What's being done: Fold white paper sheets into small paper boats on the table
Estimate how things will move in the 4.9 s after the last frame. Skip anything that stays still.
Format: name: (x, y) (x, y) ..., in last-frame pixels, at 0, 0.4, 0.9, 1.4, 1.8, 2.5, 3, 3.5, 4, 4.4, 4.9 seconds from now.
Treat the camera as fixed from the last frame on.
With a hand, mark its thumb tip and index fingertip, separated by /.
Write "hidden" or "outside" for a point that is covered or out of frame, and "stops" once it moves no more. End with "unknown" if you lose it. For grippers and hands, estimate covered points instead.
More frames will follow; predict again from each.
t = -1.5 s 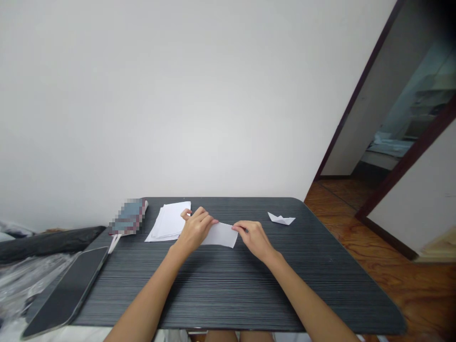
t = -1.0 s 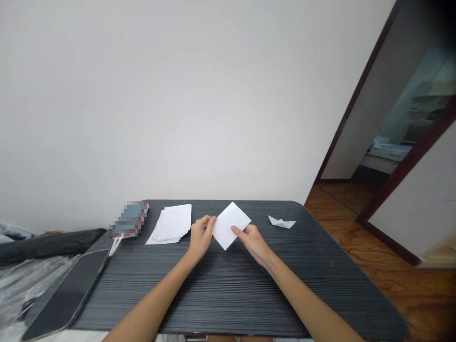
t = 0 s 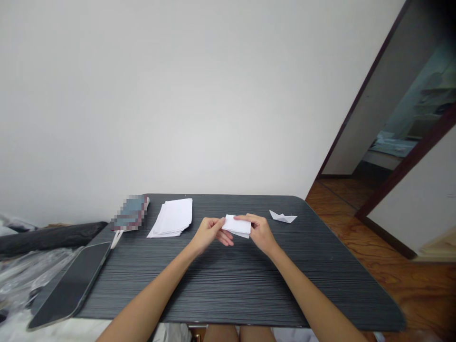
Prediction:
white paper sheet being folded: (237, 226) (239, 229) (239, 229) (239, 227) (239, 228) (241, 240) (236, 233) (231, 237) (231, 227) (238, 225) (240, 226)
left hand: (227, 218)/(231, 231) (229, 223)/(233, 221) (225, 217)/(231, 217) (231, 224)/(236, 225) (232, 227)/(236, 224) (237, 236)/(242, 234) (232, 231)/(236, 233) (229, 224)/(227, 237) (220, 215)/(228, 216) (227, 223)/(231, 216) (228, 229)/(233, 227)
right hand: (243, 223)/(234, 219) (241, 226)/(235, 220) (243, 225)/(236, 226) (245, 224)/(236, 227) (247, 225)/(237, 227) (233, 227)/(231, 230) (239, 225)/(237, 233) (234, 229)/(233, 239) (238, 218)/(233, 223) (243, 214)/(238, 221) (243, 215)/(240, 221)

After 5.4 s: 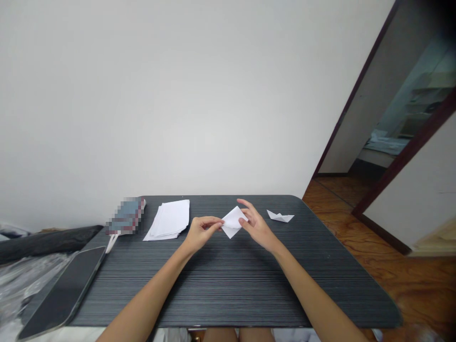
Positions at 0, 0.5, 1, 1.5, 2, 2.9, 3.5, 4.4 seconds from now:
white paper sheet being folded: (234, 222) (236, 222) (239, 225) (240, 225) (240, 227) (235, 223) (232, 229) (237, 235)
left hand: (222, 225)/(225, 224) (225, 227)/(228, 220) (227, 224)/(230, 223) (230, 232)/(233, 226) (232, 227)/(233, 229) (227, 225)/(228, 220) (225, 232)/(223, 244) (225, 225)/(229, 232)
right hand: (238, 222)/(234, 209) (237, 219)/(236, 220) (237, 220)/(236, 221) (238, 219)/(237, 221) (236, 221)/(239, 225) (237, 224)/(239, 202) (237, 223)/(235, 230) (236, 228)/(229, 228)

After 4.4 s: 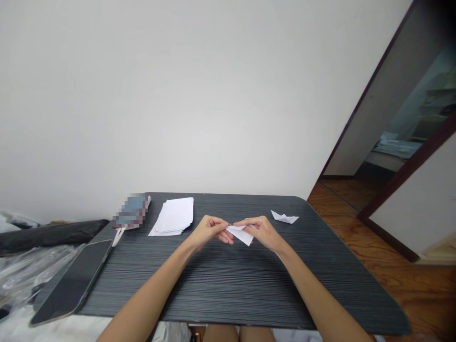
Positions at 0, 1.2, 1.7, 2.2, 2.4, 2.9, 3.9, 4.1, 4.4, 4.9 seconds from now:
white paper sheet being folded: (242, 234) (243, 238) (242, 236) (241, 232) (241, 231) (239, 230) (231, 243) (233, 244) (233, 242) (231, 235)
left hand: (230, 224)/(234, 230) (232, 231)/(233, 237) (232, 231)/(234, 237) (228, 224)/(235, 224) (229, 225)/(236, 222) (230, 221)/(231, 222) (229, 231)/(231, 226) (233, 244)/(234, 240) (234, 252)/(233, 240) (230, 240)/(228, 240)
right hand: (241, 227)/(234, 227) (245, 232)/(238, 239) (239, 229)/(235, 232) (242, 224)/(234, 225) (242, 222)/(236, 222) (236, 226)/(236, 223) (235, 235)/(233, 234) (236, 236)/(233, 237) (239, 238)/(233, 241) (234, 239)/(230, 242)

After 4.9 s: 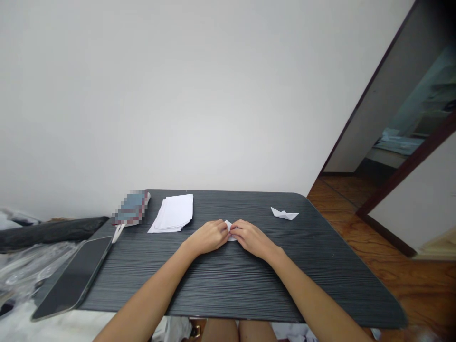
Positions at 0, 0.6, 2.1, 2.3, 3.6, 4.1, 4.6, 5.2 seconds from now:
white paper sheet being folded: (230, 232) (231, 231) (231, 233) (231, 235) (229, 222) (231, 228) stops
left hand: (229, 236)/(227, 236) (221, 227)/(223, 229) (231, 235)/(229, 232) (231, 235)/(228, 235) (220, 224)/(221, 226) (226, 232)/(225, 235) (221, 228)/(224, 225) (220, 233)/(220, 239)
right hand: (233, 236)/(229, 238) (238, 228)/(239, 230) (236, 232)/(233, 228) (237, 233)/(236, 234) (236, 224)/(236, 225) (238, 230)/(236, 234) (240, 227)/(237, 225) (244, 237)/(239, 239)

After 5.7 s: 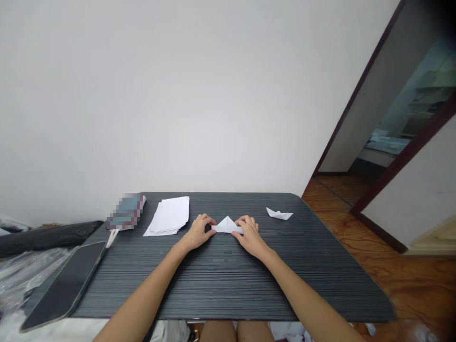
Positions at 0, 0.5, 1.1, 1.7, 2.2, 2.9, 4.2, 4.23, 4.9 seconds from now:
white paper sheet being folded: (227, 226) (229, 217) (229, 224) (228, 227) (228, 227) (230, 219) (228, 224) stops
left hand: (215, 230)/(217, 225) (217, 217)/(220, 215) (218, 221)/(220, 220) (217, 222)/(220, 220) (218, 221)/(220, 220) (217, 220)/(219, 217) (216, 220)/(218, 222) (216, 220)/(218, 223) (219, 223)/(217, 229)
right hand: (234, 232)/(234, 227) (238, 221)/(237, 221) (242, 222)/(236, 210) (243, 224)/(237, 220) (242, 225)/(238, 221) (244, 218)/(241, 216) (240, 219)/(239, 224) stops

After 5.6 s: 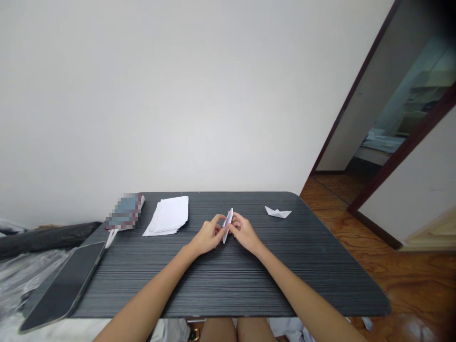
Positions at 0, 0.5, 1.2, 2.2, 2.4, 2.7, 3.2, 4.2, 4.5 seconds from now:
left hand: (228, 229)/(229, 222) (221, 220)/(221, 214) (230, 228)/(224, 212) (228, 230)/(223, 214) (227, 234)/(226, 215) (224, 228)/(227, 223) (224, 225)/(227, 221) (223, 223)/(226, 219) (222, 222)/(225, 226)
right hand: (228, 225)/(226, 214) (231, 220)/(224, 212) (233, 217)/(230, 211) (230, 222)/(231, 227) (232, 223)/(233, 220) stops

